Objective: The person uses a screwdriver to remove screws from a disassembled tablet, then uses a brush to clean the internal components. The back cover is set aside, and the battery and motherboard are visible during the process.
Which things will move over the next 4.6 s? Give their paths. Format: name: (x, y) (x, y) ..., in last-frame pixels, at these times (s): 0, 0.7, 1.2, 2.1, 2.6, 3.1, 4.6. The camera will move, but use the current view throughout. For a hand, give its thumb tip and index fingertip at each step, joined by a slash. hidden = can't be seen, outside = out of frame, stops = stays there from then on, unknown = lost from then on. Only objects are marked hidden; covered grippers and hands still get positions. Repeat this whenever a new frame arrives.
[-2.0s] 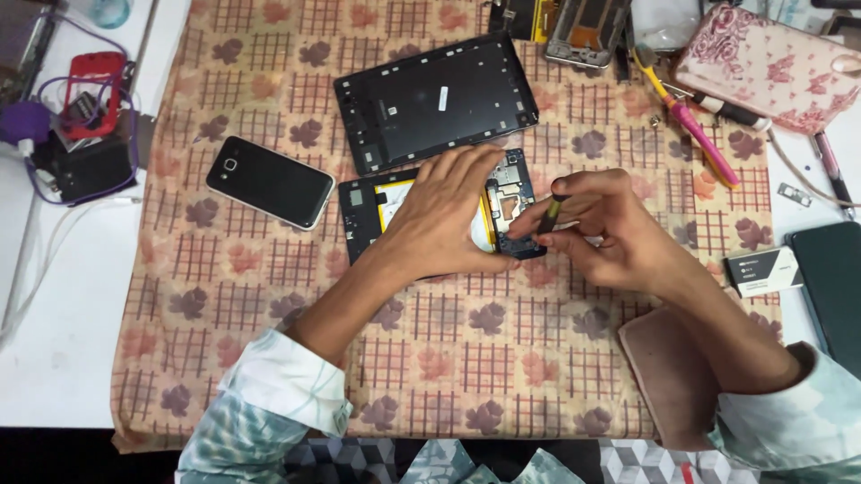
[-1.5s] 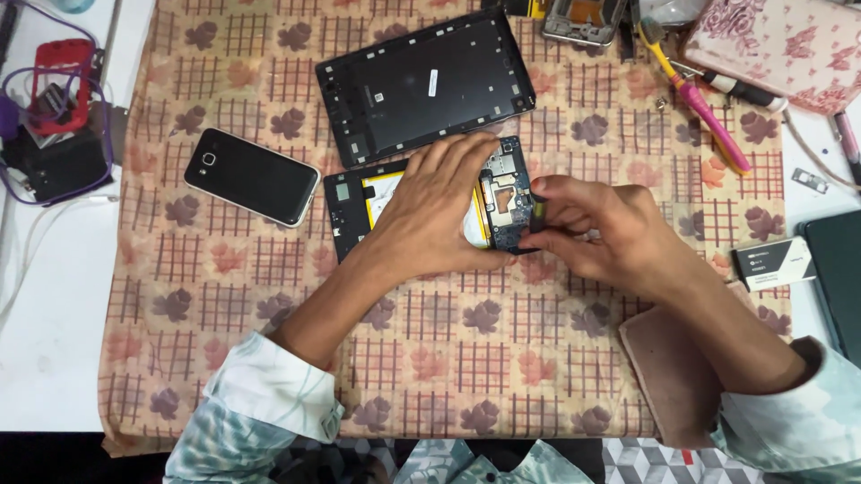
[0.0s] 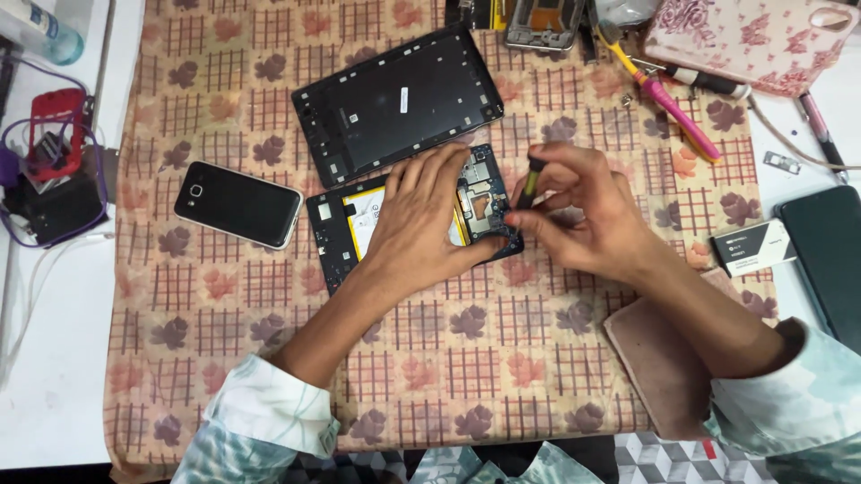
black and green precision screwdriver: (529, 188) (509, 205) (502, 216) (527, 181) (513, 195) (502, 203) (486, 207)
left hand: (499, 248)/(461, 149) (493, 219)/(494, 184) (492, 213)/(476, 212) (453, 181)/(440, 169) (453, 196)/(447, 180) stops
right hand: (518, 213)/(540, 144) (522, 214)/(517, 205) (514, 231)/(515, 216) (517, 205)/(553, 137) (505, 216)/(537, 168) (498, 224)/(523, 177) (484, 228)/(506, 175)

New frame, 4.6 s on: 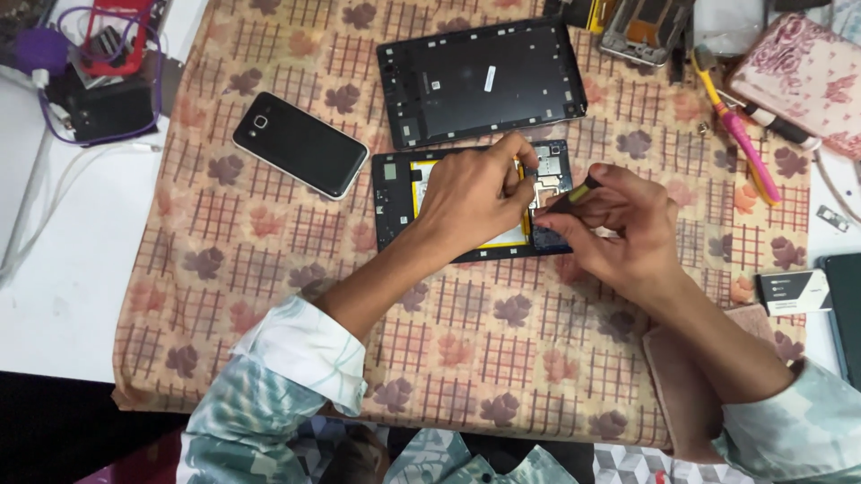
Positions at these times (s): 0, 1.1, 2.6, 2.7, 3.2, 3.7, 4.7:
black and green precision screwdriver: (568, 199) (558, 204) (583, 201) (580, 199) (582, 196) (584, 196) (631, 162)
left hand: (528, 184)/(525, 169) (530, 184)/(528, 167) (533, 258)/(548, 219) (533, 260)/(543, 220) (533, 256)/(544, 219) (534, 253)/(518, 232) (501, 139)/(501, 121)
right hand: (556, 220)/(602, 170) (541, 235)/(572, 168) (563, 228)/(615, 171) (567, 223)/(607, 172) (562, 235)/(612, 171) (567, 225)/(612, 167) (602, 187)/(685, 121)

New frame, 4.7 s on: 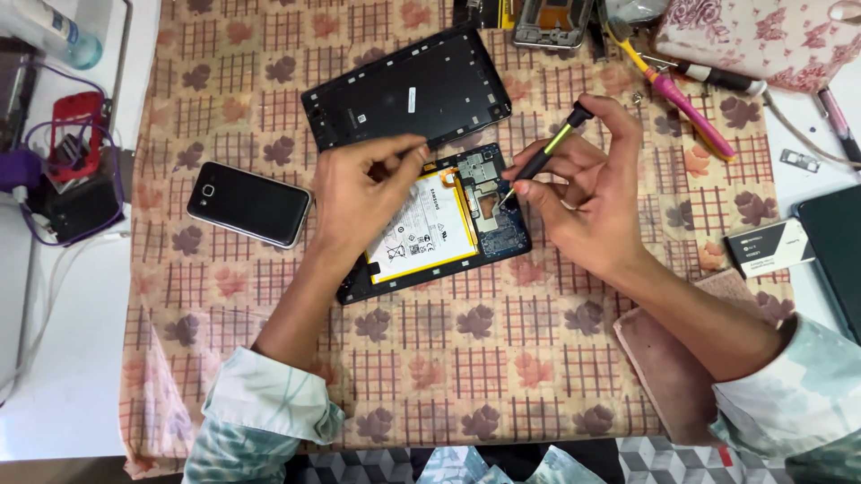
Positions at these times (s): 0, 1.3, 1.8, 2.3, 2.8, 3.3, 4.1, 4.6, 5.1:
black and green precision screwdriver: (545, 152) (537, 156) (522, 167) (498, 191) (507, 168) (500, 171) (511, 164) stops
left hand: (420, 153)/(418, 135) (404, 171)/(423, 151) (451, 217)/(474, 182) (448, 218)/(471, 182) (447, 218)/(471, 156) (453, 228)/(466, 134) stops
right hand: (528, 181)/(581, 103) (520, 183)/(570, 111) (512, 190)/(543, 125) (487, 211)/(510, 164) (498, 196)/(519, 135) (489, 192)/(501, 130) (505, 192)/(525, 122) (511, 200)/(523, 136) (495, 205)/(521, 131)

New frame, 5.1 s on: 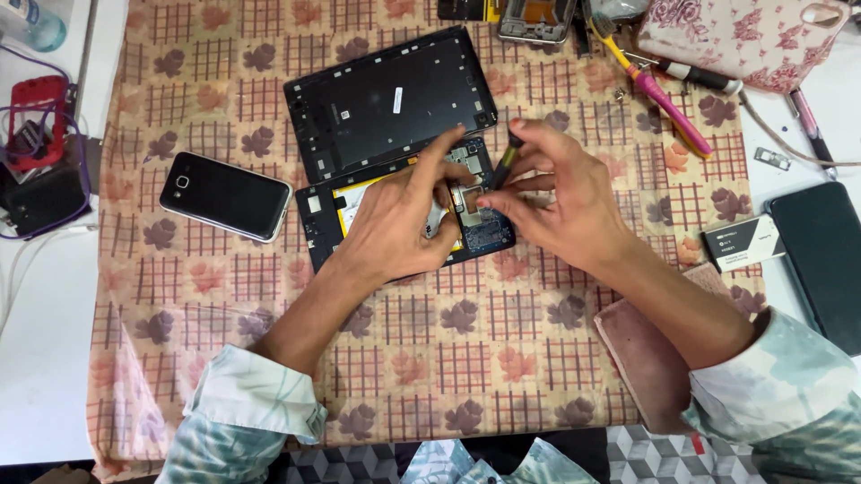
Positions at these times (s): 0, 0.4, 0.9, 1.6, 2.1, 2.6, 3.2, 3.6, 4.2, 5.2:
black and green precision screwdriver: (504, 163) (515, 151) (512, 143) (507, 158) (501, 156) (516, 147) (537, 135) (540, 142) (511, 169) (480, 161)
left hand: (444, 220)/(456, 127) (428, 200)/(425, 107) (452, 216)/(461, 132) (468, 211)/(456, 127) (466, 212)/(456, 128) (476, 220)/(456, 126) (395, 132)/(337, 53) (456, 193)/(424, 106) (436, 200)/(442, 115) (422, 199)/(425, 113)
right hand: (489, 200)/(515, 123) (496, 184)/(533, 98) (501, 175)/(539, 94) (492, 183)/(525, 109) (493, 193)/(518, 114) (496, 182)/(546, 97) (512, 162)/(575, 88) (520, 171)/(573, 81) (498, 189)/(543, 146) (468, 189)/(501, 123)

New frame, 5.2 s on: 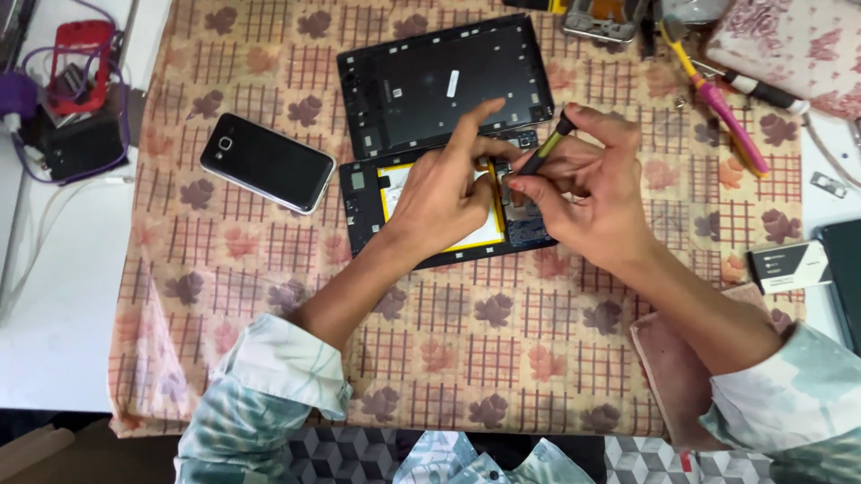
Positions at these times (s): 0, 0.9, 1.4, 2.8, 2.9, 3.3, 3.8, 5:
black and green precision screwdriver: (542, 152) (520, 154) (532, 148) (518, 156) (520, 157) (513, 162) (515, 162) (547, 143)
left hand: (473, 186)/(490, 101) (477, 182)/(488, 91) (473, 175)/(491, 90) (499, 187)/(491, 94) (499, 189)/(491, 98) (499, 190)/(491, 100) (495, 189)/(491, 101) (500, 204)/(507, 141)
right hand: (523, 180)/(573, 116) (510, 184)/(535, 111) (512, 184)/(548, 105) (509, 199)/(525, 115) (509, 184)/(528, 113) (506, 185)/(520, 120) (511, 191)/(523, 116) (528, 176)/(577, 86)

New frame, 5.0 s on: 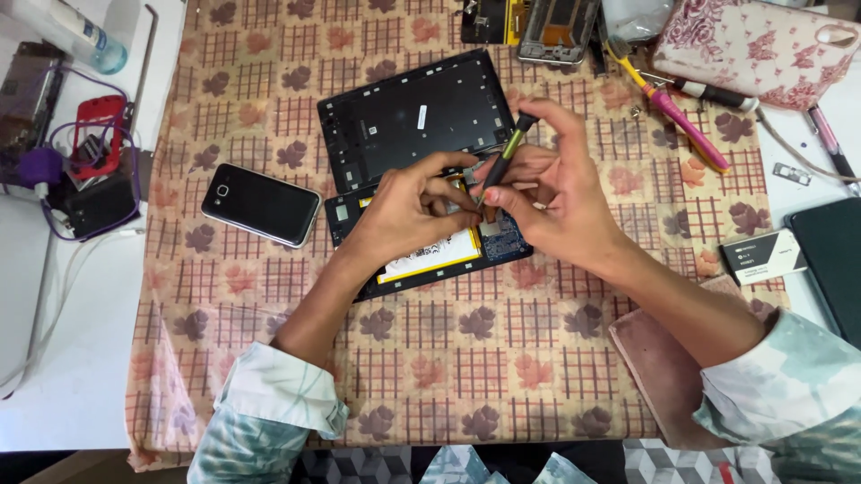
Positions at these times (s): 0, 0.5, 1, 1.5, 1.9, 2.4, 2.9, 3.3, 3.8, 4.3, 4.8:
black and green precision screwdriver: (503, 159) (551, 121) (520, 181) (508, 196) (526, 224) (528, 216) (527, 215) (532, 199) (524, 207) (533, 189) (528, 202)
left hand: (470, 220)/(472, 160) (419, 150)/(405, 86) (495, 237)/(477, 136) (490, 238)/(476, 134) (484, 238)/(473, 139) (481, 234)/(478, 135) (482, 233)/(477, 136) (501, 240)/(483, 136) (503, 238)/(475, 137) (508, 239)/(476, 142) (507, 238)/(478, 144)
right hand: (491, 191)/(521, 105) (526, 151)/(589, 62) (521, 225)/(516, 139) (509, 226)/(506, 161) (516, 251)/(532, 191) (524, 242)/(535, 184) (531, 243)/(530, 182) (530, 234)/(538, 166) (519, 241)/(529, 175) (529, 222)/(538, 147) (524, 247)/(534, 165)

